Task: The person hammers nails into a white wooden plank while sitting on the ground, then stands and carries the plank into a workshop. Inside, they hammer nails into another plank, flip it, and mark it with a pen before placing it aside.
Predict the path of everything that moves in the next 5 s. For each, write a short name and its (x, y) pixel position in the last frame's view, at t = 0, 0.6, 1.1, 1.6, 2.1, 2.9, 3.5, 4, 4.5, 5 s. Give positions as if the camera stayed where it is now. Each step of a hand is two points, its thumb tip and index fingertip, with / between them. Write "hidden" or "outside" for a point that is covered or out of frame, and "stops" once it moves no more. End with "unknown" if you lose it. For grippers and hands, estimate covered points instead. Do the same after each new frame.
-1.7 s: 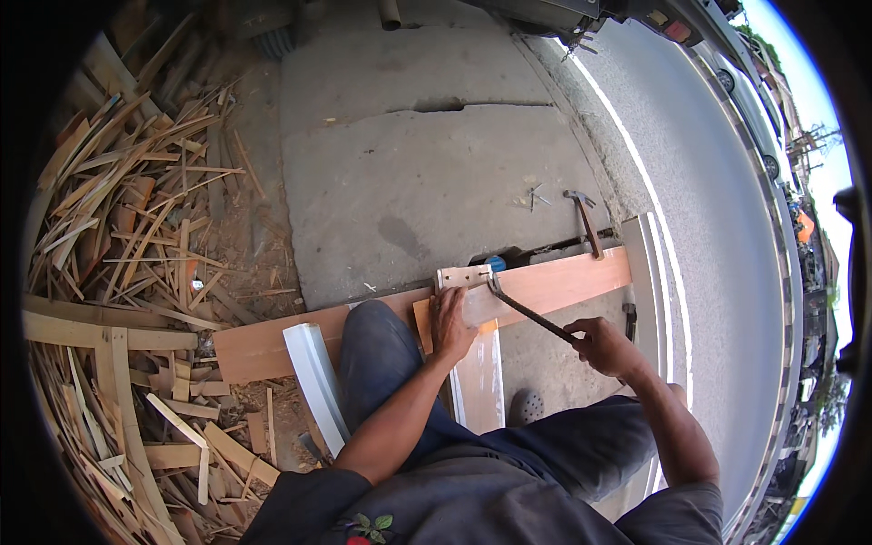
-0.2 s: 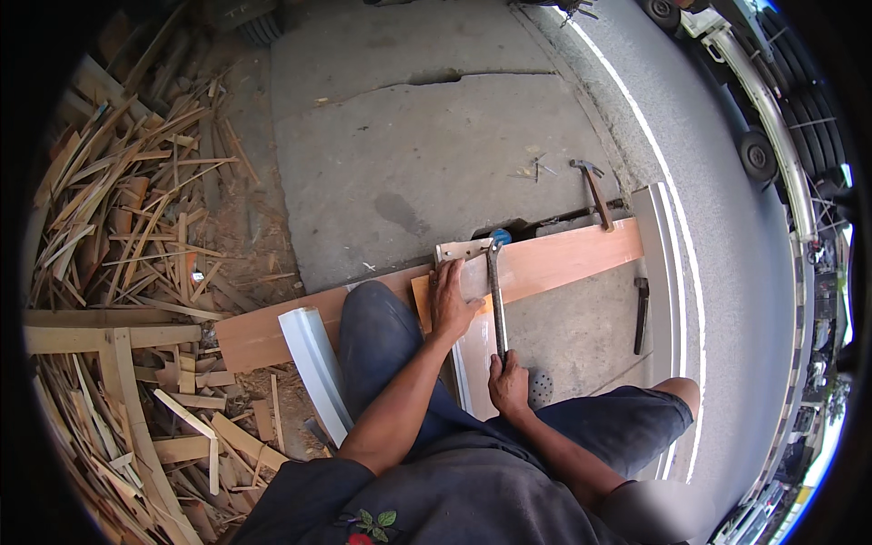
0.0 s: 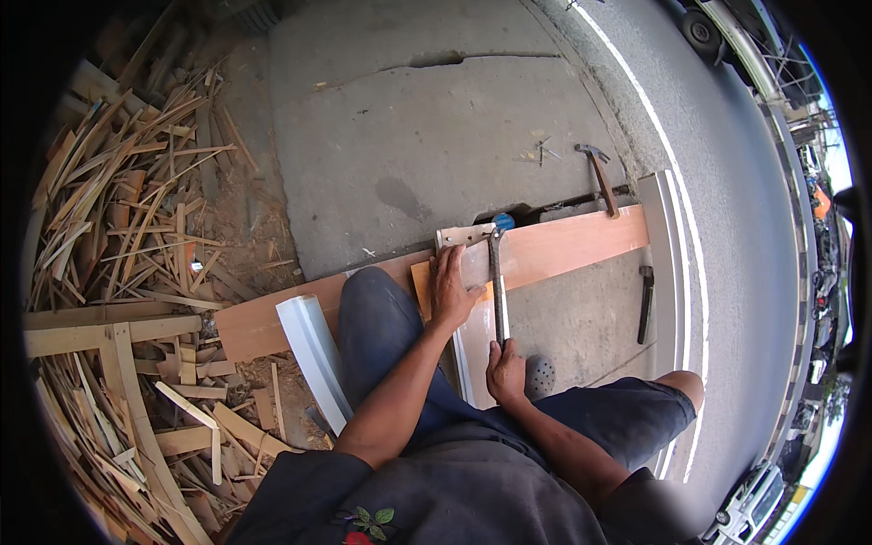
steel crowbar: (499, 297) (501, 293) (504, 303) (475, 171) (500, 203) (522, 267) (498, 284) (494, 297) (489, 303) (486, 294)
long metal nail: (486, 236) (490, 232) (492, 238) (436, 118) (413, 186) stops
left hand: (482, 289)/(462, 246) (481, 293)/(466, 249) (480, 294)/(467, 249) (483, 294)/(470, 250) (478, 293)/(463, 251) (462, 290)/(440, 252) (463, 288)/(439, 251) (462, 289)/(436, 246) (459, 290)/(438, 251) (456, 284)/(440, 252)
right hand: (493, 344)/(502, 350) (499, 339)/(509, 347) (495, 343)/(507, 351) (484, 196)/(491, 199) (522, 210)/(524, 209) (571, 279)/(573, 285) (536, 323)/(536, 315) (515, 349)/(518, 336) (503, 347)/(513, 354) (494, 336)/(504, 347)

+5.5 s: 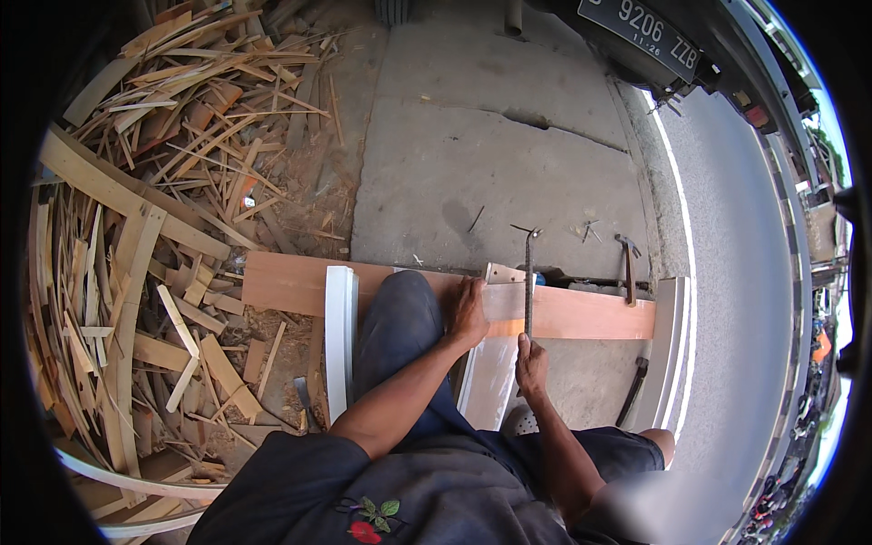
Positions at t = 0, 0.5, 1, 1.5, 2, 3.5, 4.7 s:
steel crowbar: (529, 297) (529, 262) (598, 319) (572, 382) (569, 380) (704, 342) (670, 408)
small stack of wooden blocks: (501, 304) (504, 304) (504, 305) (481, 281) (498, 308) (499, 319) (474, 340)
long metal nail: (523, 229) (502, 198) (502, 198) (502, 198) (502, 198) (502, 198) hidden
left hand: (482, 316)/(482, 282) (483, 315)/(483, 285) (486, 319)/(484, 280) (480, 304)/(453, 272) (482, 328)/(485, 284) (478, 338)/(489, 293) (484, 405)/(418, 328)
right hand: (522, 335)/(521, 357) (537, 282)/(545, 280) (578, 337)/(565, 357) (558, 378)/(549, 382) (552, 379)/(549, 386) (697, 354)/(684, 363) (663, 411)/(656, 429)

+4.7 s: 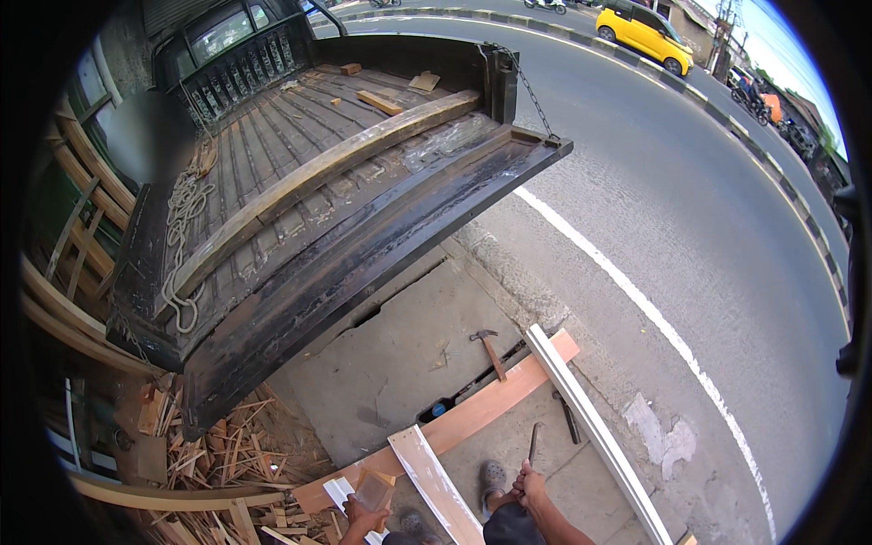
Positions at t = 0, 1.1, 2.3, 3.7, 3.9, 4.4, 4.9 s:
steel crowbar: (531, 454) (570, 436) (404, 528) outside outside (445, 518) (470, 529)
small stack of wooden blocks: (373, 492) outside outside outside hidden hidden hidden
wooden plank with white edges and paint smears: (439, 490) (439, 490) (439, 490) (439, 490) (439, 490) (463, 494) (471, 505)
left hand: (389, 514)/(352, 498) outside outside outside/(682, 543) outside outside outside
right hand: (525, 459)/(524, 473) (573, 444)/(587, 450) (419, 527)/(431, 525) outside (464, 537)/(455, 536) (459, 502)/(446, 505) (468, 512)/(466, 515)

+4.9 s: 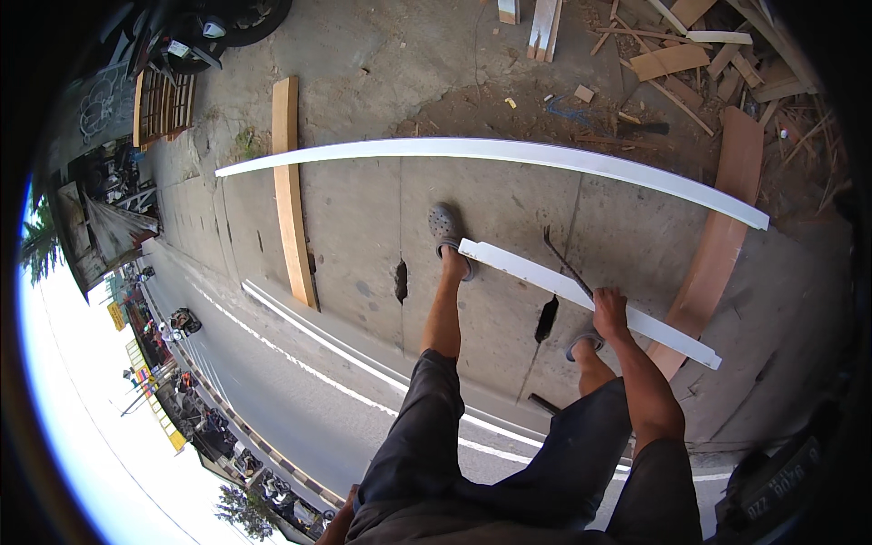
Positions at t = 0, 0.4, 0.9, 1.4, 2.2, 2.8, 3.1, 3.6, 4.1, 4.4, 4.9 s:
steel crowbar: (575, 275) (560, 257) (354, 48) outside hidden hidden hidden hidden hidden hidden hidden
small stack of wooden blocks: hidden (363, 438) (325, 364) (265, 283) (207, 51) hidden hidden hidden hidden hidden hidden
wooden plank with white edges and paint smears: (597, 301) (571, 294) (360, 117) outside outside hidden hidden hidden hidden hidden hidden
left hand: (451, 231)/(462, 224) (373, 453)/(366, 448) (336, 389)/(339, 379) (274, 295)/(281, 288) (207, 65)/(207, 57) unknown
right hand: (600, 306)/(598, 299) (593, 315)/(591, 302) (404, 256)/(412, 176) (276, 26)/outside outside unknown

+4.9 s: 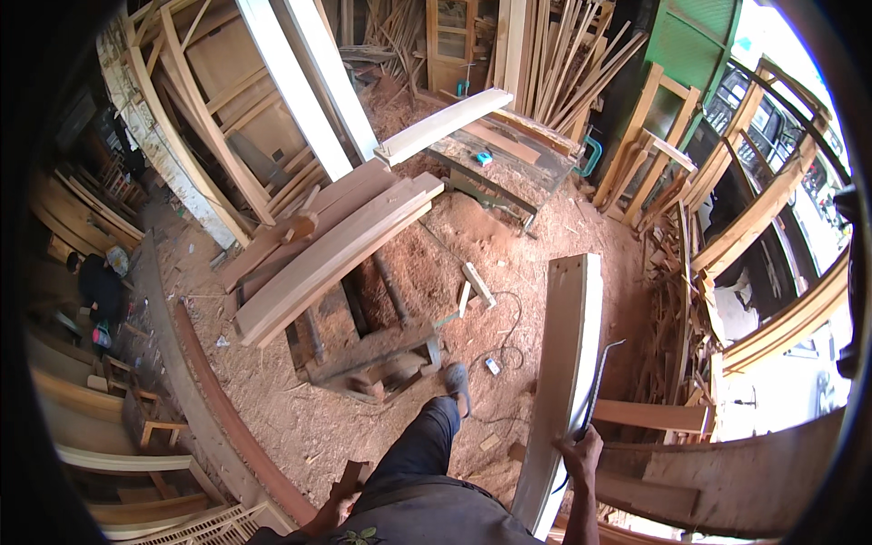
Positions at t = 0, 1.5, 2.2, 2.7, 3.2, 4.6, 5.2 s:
steel crowbar: (591, 406) (561, 147) (558, 160) (600, 263) (647, 269) (611, 160) (565, 124)
small stack of wooden blocks: (350, 481) hidden hidden (484, 232) (521, 141) (525, 153) (534, 159)
wooden plank with white edges and paint smears: (563, 402) (545, 157) stops
left hand: (371, 487)/(355, 483) (489, 335)/(469, 349) (517, 327)/(498, 341) (502, 232)/(480, 239) (532, 145)/(520, 148) (542, 163)/(520, 153) (549, 165)/(525, 157)
right hand: (555, 440)/(575, 438) (550, 150)/(552, 152) (549, 160)/(553, 169) (602, 268)/(611, 280) (642, 270)/(646, 278) (613, 163)/(620, 165) (569, 126)/(575, 127)

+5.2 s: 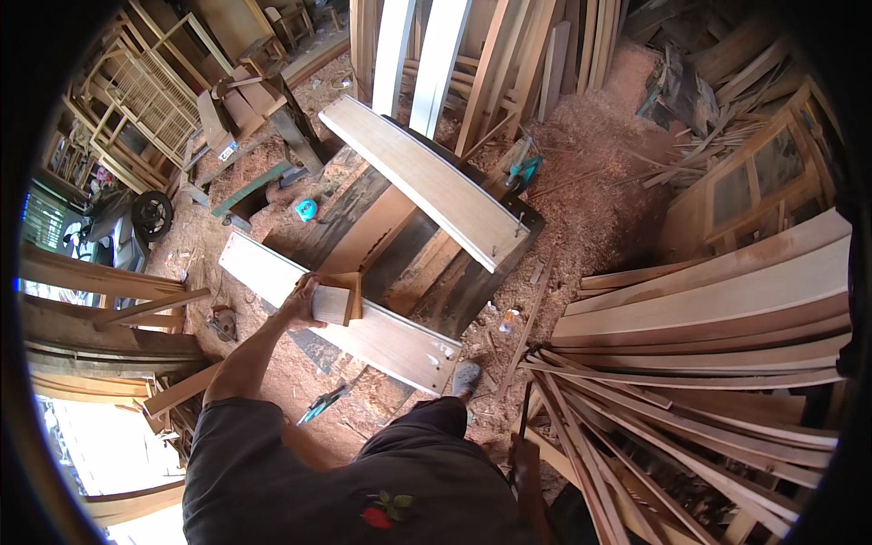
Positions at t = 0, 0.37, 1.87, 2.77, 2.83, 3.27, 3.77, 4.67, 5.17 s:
steel crowbar: (522, 426) (552, 279) (635, 212) (373, 77) (371, 79) (346, 71) (339, 76) (346, 83) (369, 103)
small stack of wooden blocks: (335, 301) (334, 313) (363, 141) (359, 120) stops
left hand: (323, 325)/(322, 278) (339, 343)/(314, 305) (374, 164)/(338, 152) (371, 131)/(337, 124) stops
right hand: (514, 432)/(510, 446) (526, 280)/(531, 285) (630, 226)/(626, 234) (400, 65)/(393, 66) (395, 63)/(389, 65) (353, 50)/(351, 59) (345, 60)/(345, 65) (353, 75)/(357, 73) (392, 109)/(386, 102)

